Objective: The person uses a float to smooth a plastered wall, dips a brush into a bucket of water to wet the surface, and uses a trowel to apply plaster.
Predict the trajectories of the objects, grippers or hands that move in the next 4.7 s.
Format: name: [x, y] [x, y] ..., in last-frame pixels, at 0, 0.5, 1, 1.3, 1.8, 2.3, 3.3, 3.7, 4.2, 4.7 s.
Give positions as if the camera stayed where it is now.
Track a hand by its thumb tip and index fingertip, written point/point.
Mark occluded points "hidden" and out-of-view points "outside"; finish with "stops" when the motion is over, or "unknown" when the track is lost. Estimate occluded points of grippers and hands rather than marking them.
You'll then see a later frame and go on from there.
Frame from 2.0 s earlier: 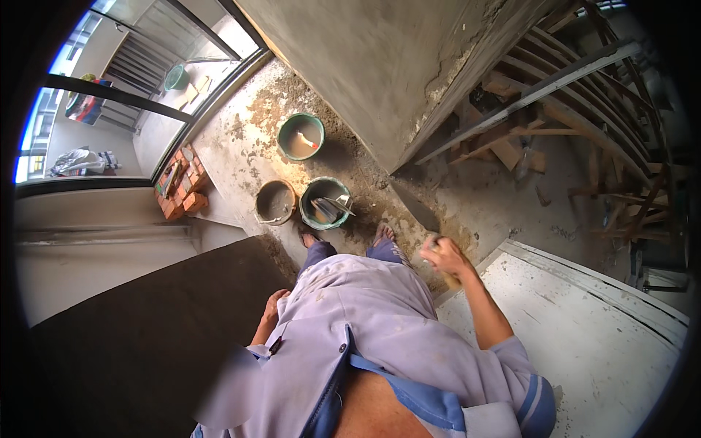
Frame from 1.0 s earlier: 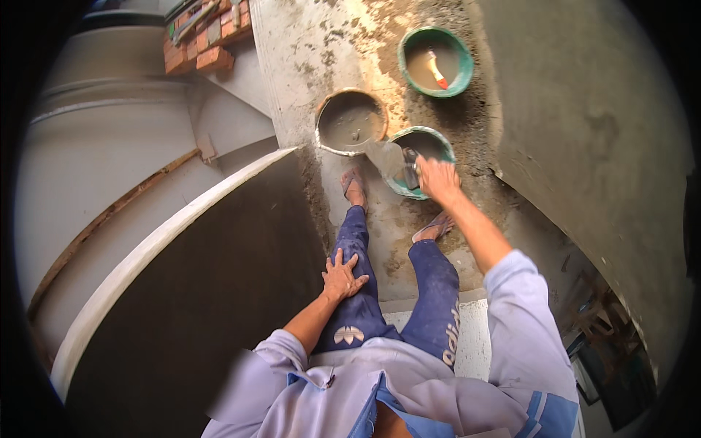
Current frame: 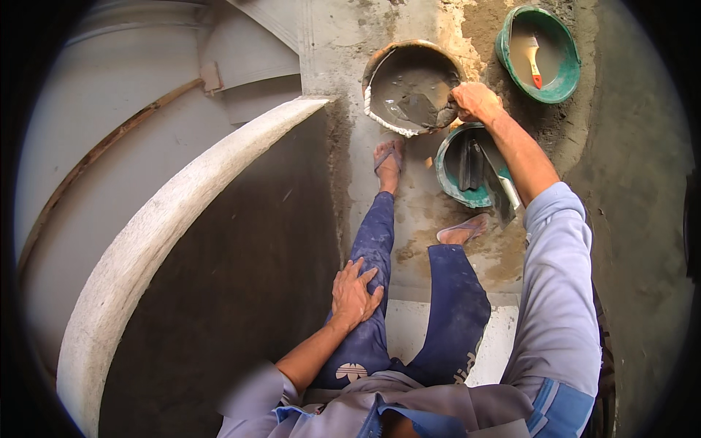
pointed steel trowel with wooden handle: [438, 112] [425, 113] [506, 227] [560, 370] [578, 405] [574, 419] outside hidden outside hidden
right hand: [463, 108]/[462, 103] [454, 132]/[447, 115] [515, 269]/[521, 246] [534, 389]/[546, 377] [553, 419]/[558, 407] [551, 431]/[551, 423] outside outside outside unknown

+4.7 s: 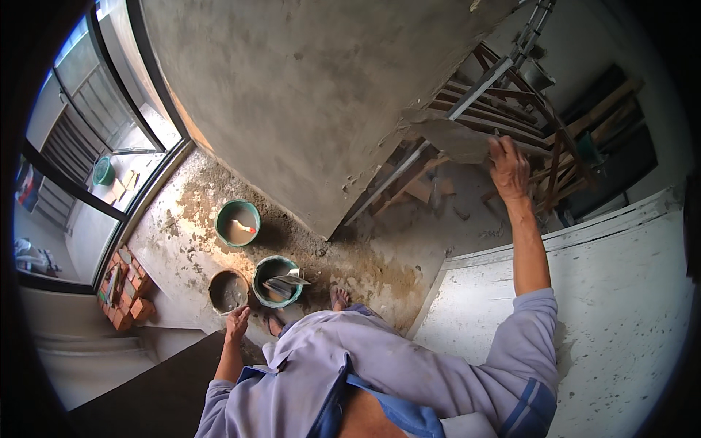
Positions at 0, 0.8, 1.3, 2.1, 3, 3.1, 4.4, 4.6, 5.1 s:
pointed steel trowel with wooden handle: [466, 145] [485, 140] [427, 185] [374, 212] [375, 201] [383, 196] [376, 198] [408, 158] [400, 179]
left hand: [247, 310]/[246, 309] [241, 296]/[244, 297] [254, 330]/[257, 332] [253, 329]/[255, 328] [241, 342]/[241, 341] [241, 343]/[241, 342] [282, 345]/[282, 335] [289, 344]/[289, 333] [293, 348]/[292, 341]
right hand: [494, 158]/[491, 144] [485, 176]/[484, 187] [431, 211]/[430, 220] [376, 231]/[386, 230] [373, 225]/[382, 224] [379, 222]/[388, 222] [376, 228]/[384, 223] [410, 205]/[416, 195] [425, 189]/[422, 177]

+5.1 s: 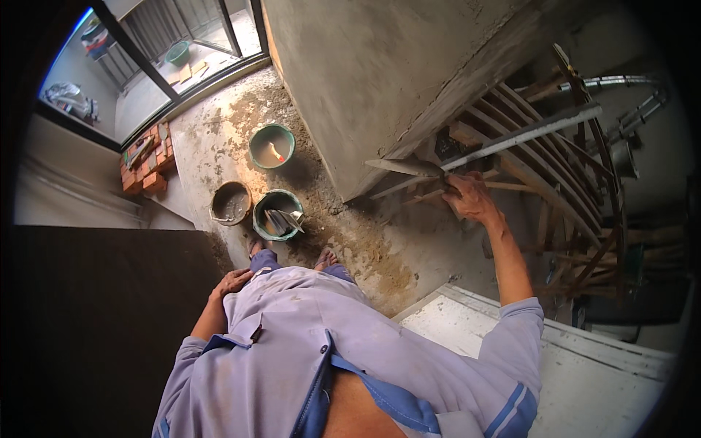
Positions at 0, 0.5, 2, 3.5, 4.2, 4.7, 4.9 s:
pointed steel trowel with wooden handle: [425, 172] [497, 130] [398, 191] [669, 169] hidden hidden hidden
left hand: [250, 278]/[254, 273] [256, 273]/[257, 270] [247, 254]/[247, 257] [247, 227]/[248, 236] [248, 219]/[248, 219] [240, 222]/[241, 227] [245, 224]/[245, 228]
right hand: [446, 196]/[449, 182] [506, 169]/[507, 149] [385, 217]/[395, 213] [651, 219]/[622, 221] unknown

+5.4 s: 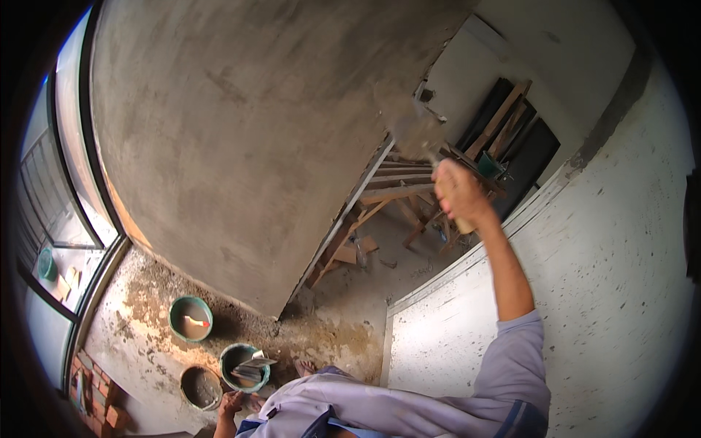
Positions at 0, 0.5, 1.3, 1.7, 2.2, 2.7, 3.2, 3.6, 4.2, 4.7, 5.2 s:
pointed steel trowel with wooden handle: [425, 146] [389, 189] [382, 210] [363, 237] [392, 186] [403, 152] [405, 147] [408, 152] [363, 297] [268, 342] [246, 337]
left hand: [241, 391]/[241, 393] [232, 408]/[232, 409] [218, 407]/[220, 408] [226, 422]/[228, 426] [212, 407]/[214, 410] [210, 397]/[209, 400] [211, 395]/[210, 397] [212, 395]/[210, 397] [233, 417]/[232, 416] [326, 421]/[308, 426] [312, 415]/[299, 421]
right hand: [440, 169]/[437, 182] [398, 204]/[398, 215] [397, 205]/[381, 216] [374, 234]/[360, 245] [407, 186]/[390, 192] [416, 152]/[398, 155] [420, 149]/[403, 152] [412, 152]/[406, 150] [364, 291]/[359, 299] [289, 349]/[285, 341] [263, 345]/[260, 336]

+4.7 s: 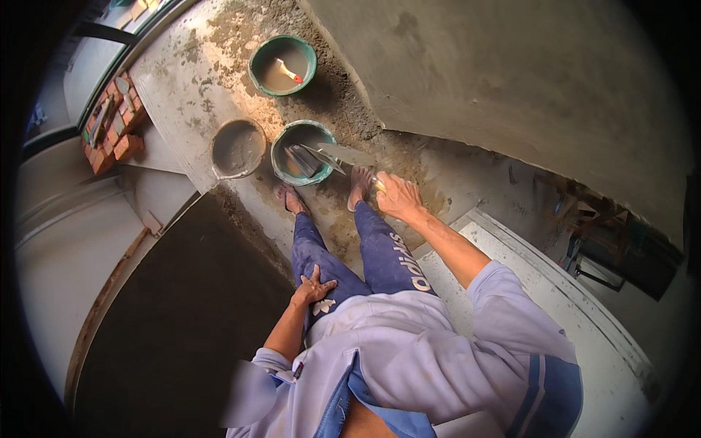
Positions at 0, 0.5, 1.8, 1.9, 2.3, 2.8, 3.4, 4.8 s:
pointed steel trowel with wooden handle: [361, 164] [313, 126] [380, 137] [382, 133] [384, 134] [385, 120] [371, 125] [234, 133]
left hand: [336, 282]/[314, 266] [328, 257]/[311, 250] [329, 262]/[315, 257] [330, 261]/[316, 255] unknown
right hand: [378, 193]/[381, 178] [349, 154]/[355, 140] [403, 161]/[412, 157] [399, 159]/[408, 155] [404, 162]/[411, 157] [403, 147]/[408, 145] [388, 145]/[397, 141] [350, 144]/[351, 141]

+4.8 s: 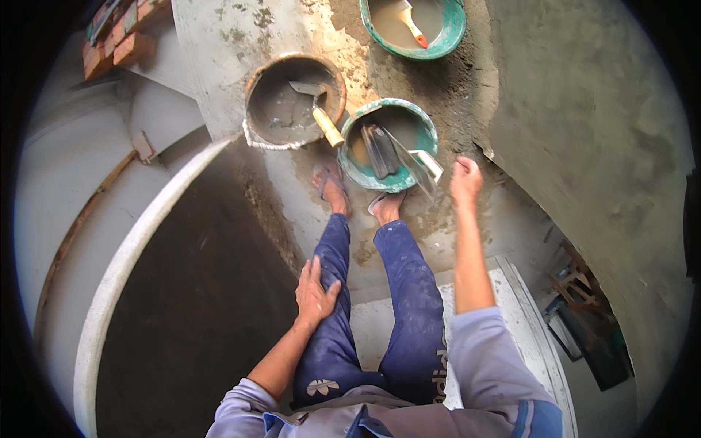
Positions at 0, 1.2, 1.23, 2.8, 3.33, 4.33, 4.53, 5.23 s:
brown mortar bucket: [295, 101] [258, 88] [254, 82] outside stops
green plaster-stained tool bucket: [388, 145] [388, 145] [388, 145] [377, 148] [410, 188] [440, 224] stops
left hand: [330, 280]/[308, 256] [188, 58]/[201, 74] [181, 52]/[193, 68] [306, 268]/[295, 247] [310, 281]/[304, 265] [345, 388]/[347, 386] [333, 416]/[331, 420] [410, 56]/[425, 45]
right hand: [450, 166]/[451, 162] [401, 294]/[396, 280] [404, 291]/[399, 277] [334, 188]/[331, 175] [421, 224]/[424, 225] [418, 248]/[420, 240] [438, 264]/[436, 257] [427, 231]/[442, 224]

